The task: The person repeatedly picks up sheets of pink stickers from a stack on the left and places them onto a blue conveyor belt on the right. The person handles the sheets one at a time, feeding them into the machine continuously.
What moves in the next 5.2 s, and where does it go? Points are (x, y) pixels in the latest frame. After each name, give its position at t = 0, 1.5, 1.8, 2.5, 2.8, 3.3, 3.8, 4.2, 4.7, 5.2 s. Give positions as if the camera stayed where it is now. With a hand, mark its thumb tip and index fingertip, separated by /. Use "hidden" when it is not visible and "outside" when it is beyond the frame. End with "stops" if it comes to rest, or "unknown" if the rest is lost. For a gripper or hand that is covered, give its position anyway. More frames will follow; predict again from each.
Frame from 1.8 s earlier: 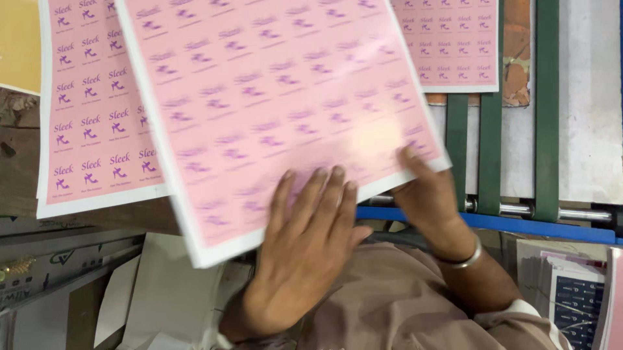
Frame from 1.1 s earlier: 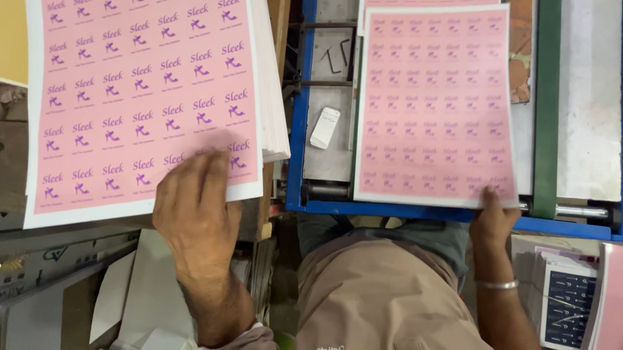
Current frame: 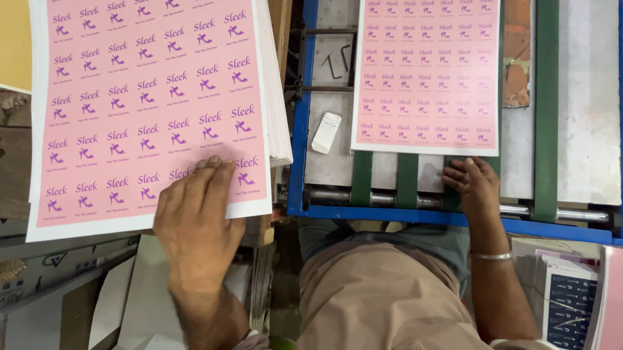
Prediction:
pink sticker sheet: (149, 102) (430, 116) (435, 116) (429, 65) (430, 49) (431, 21) (444, 6) (444, 6) (444, 6) hidden
pink sticker sheet: hidden (140, 95) (150, 94) (148, 97) (150, 93) (146, 87) (119, 93) (306, 73) (438, 84) (433, 55)
pink sticker sheet: hidden hidden hidden hidden hidden hidden (227, 110) (227, 110) (150, 100) (159, 101)
left hand: (232, 198)/(227, 165) (232, 183)/(224, 156) (225, 176)/(225, 161) (233, 210)/(222, 163) (231, 183)/(225, 158) (244, 195)/(217, 165) (187, 192)/(175, 157) (319, 233)/(295, 198) (247, 189)/(237, 168) (240, 184)/(233, 172)
right hand: (470, 159)/(465, 154) (486, 198)/(488, 191) (480, 200)/(481, 196) (474, 154)/(471, 150) (473, 171)/(468, 164) (416, 119)/(432, 96) (405, 142)/(393, 122) (428, 128)/(430, 107) (492, 159)/(506, 156) (483, 128)/(491, 128)

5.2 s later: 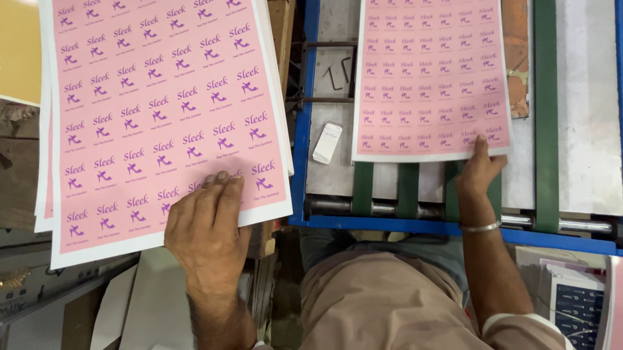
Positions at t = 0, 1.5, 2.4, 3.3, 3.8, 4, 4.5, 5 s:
pink sticker sheet: (431, 66) (370, 28) hidden hidden hidden hidden hidden hidden
pink sticker sheet: (164, 112) (450, 83) (431, 83) (430, 48) (430, 48) (430, 48) (430, 48) hidden
pink sticker sheet: hidden (149, 94) (162, 94) (256, 116) (432, 76) (446, 101) (429, 124) (431, 80)
pink sticker sheet: hidden hidden hidden (87, 115) (143, 91) (152, 103) (155, 106) (159, 105)
left hand: (241, 192)/(234, 180) (240, 184)/(236, 165) (239, 206)/(225, 173) (361, 218)/(346, 174) (234, 181)/(231, 160) (239, 183)/(237, 166) (235, 182)/(227, 165) (238, 188)/(230, 161)
right hand: (481, 137)/(489, 136) (500, 157)/(515, 154) (476, 158)/(483, 156) (383, 190)/(372, 160) (494, 153)/(507, 149) (501, 178)/(508, 172) (483, 202)/(486, 194) (476, 164)/(477, 157)

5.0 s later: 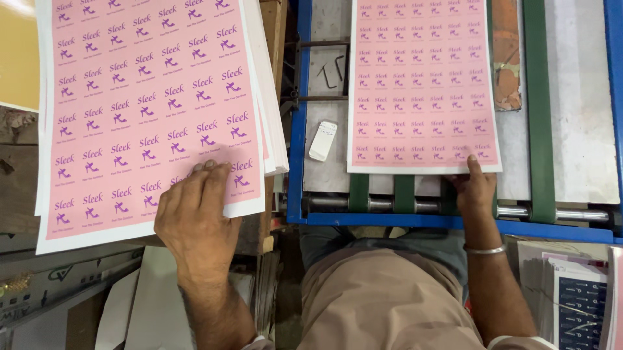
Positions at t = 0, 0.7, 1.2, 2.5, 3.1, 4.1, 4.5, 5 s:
pink sticker sheet: (422, 76) (413, 57) (413, 57) hidden hidden hidden hidden hidden
pink sticker sheet: (148, 109) (217, 103) (380, 86) (420, 83) (414, 57) (414, 57) (414, 57) hidden
pink sticker sheet: hidden (71, 121) (71, 121) (150, 102) (142, 112) (427, 95) (422, 123) (419, 92)
pink sticker sheet: hidden hidden hidden hidden (42, 128) (132, 106) (145, 98) (146, 105)
left hand: (231, 189)/(221, 163) (300, 202)/(300, 156) (264, 190)/(240, 161) (233, 174)/(226, 156) (227, 199)/(211, 167) (235, 172)/(224, 152) (226, 167)/(220, 147) (231, 177)/(221, 152)
right hand: (470, 158)/(471, 151) (397, 189)/(380, 163) (456, 138)/(465, 121) (469, 158)/(474, 157) (421, 174)/(410, 158) (492, 166)/(500, 155) (476, 208)/(478, 201) (471, 163)/(478, 159)

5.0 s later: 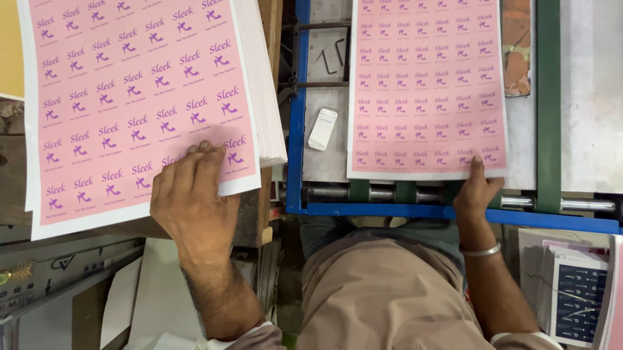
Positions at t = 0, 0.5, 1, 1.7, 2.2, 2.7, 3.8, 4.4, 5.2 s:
pink sticker sheet: (426, 83) (427, 47) (427, 47) (427, 47) (427, 47) hidden hidden hidden hidden
pink sticker sheet: (138, 95) (139, 95) (226, 104) (443, 71) (429, 113) (428, 75) (443, 29) (443, 29) hidden
pink sticker sheet: hidden hidden (60, 109) (130, 93) (138, 94) (142, 91) (255, 100) (445, 82) (429, 81)
pink sticker sheet: hidden hidden hidden hidden hidden hidden (70, 104) (131, 89) (142, 91)
left hand: (229, 171)/(219, 145) (228, 187)/(219, 153) (312, 202)/(311, 160) (221, 170)/(212, 146) (221, 178)/(217, 154) (223, 178)/(219, 152) (361, 226)/(348, 181) (226, 171)/(222, 147) (229, 168)/(218, 147)
right hand: (477, 156)/(485, 152) (469, 160)/(469, 150) (381, 196)/(359, 160) (502, 146)/(517, 139) (483, 199)/(487, 191) (475, 149)/(481, 143) (400, 148)/(391, 128) (504, 162)/(515, 153) (482, 158)/(486, 156)

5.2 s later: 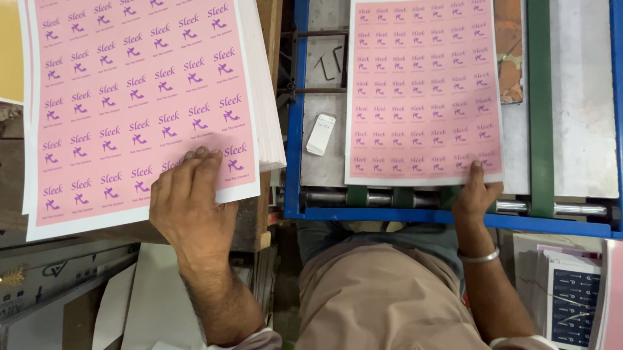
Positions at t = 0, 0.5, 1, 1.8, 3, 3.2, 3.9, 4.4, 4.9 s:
pink sticker sheet: (424, 87) (423, 50) (423, 50) (423, 50) hidden hidden hidden hidden hidden
pink sticker sheet: (141, 97) (142, 95) (237, 110) (432, 105) (431, 50) stops
pink sticker sheet: hidden hidden (61, 106) (141, 88) (140, 86) (137, 89) (318, 95) (433, 107) (421, 114)
pink sticker sheet: hidden hidden hidden hidden hidden hidden (111, 99) (128, 91) (137, 90)
left hand: (228, 173)/(216, 152) (218, 197)/(213, 159) (331, 211)/(325, 167) (230, 172)/(220, 152) (229, 182)/(218, 156) (207, 183)/(203, 155) (322, 223)/(299, 186) (220, 172)/(205, 150) (213, 176)/(207, 156)
right hand: (477, 162)/(481, 160) (465, 164)/(461, 157) (378, 200)/(356, 172) (487, 187)/(494, 179) (464, 163)/(462, 158) (455, 174)/(454, 164) (434, 146)/(434, 130) (491, 187)/(497, 177) (473, 195)/(473, 190)

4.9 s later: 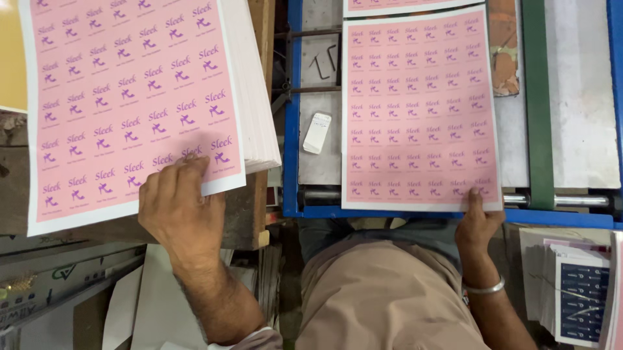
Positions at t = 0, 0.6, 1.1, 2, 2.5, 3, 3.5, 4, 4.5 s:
pink sticker sheet: (419, 110) (417, 64) (406, 51) (406, 51) (406, 51) hidden hidden hidden hidden
pink sticker sheet: (131, 95) (128, 94) (137, 111) (424, 86) (415, 116) (416, 76) (400, 43) stops
pink sticker sheet: hidden hidden (27, 139) (126, 101) (135, 94) (131, 97) (134, 93) (194, 103) (209, 118)
left hand: (210, 178)/(203, 159) (213, 186)/(203, 161) (222, 195)/(212, 162) (218, 168)/(213, 147) (216, 174)/(216, 149) (218, 177)/(214, 151) (207, 186)/(193, 152) (280, 182)/(275, 152) (287, 189)/(279, 164)
right hand: (473, 190)/(473, 185) (466, 155)/(459, 150) (409, 175)/(397, 157) (487, 161)/(499, 152) (468, 199)/(472, 192) (462, 152)/(463, 146) (460, 177)/(455, 169) (357, 194)/(331, 155) (346, 165)/(343, 130)

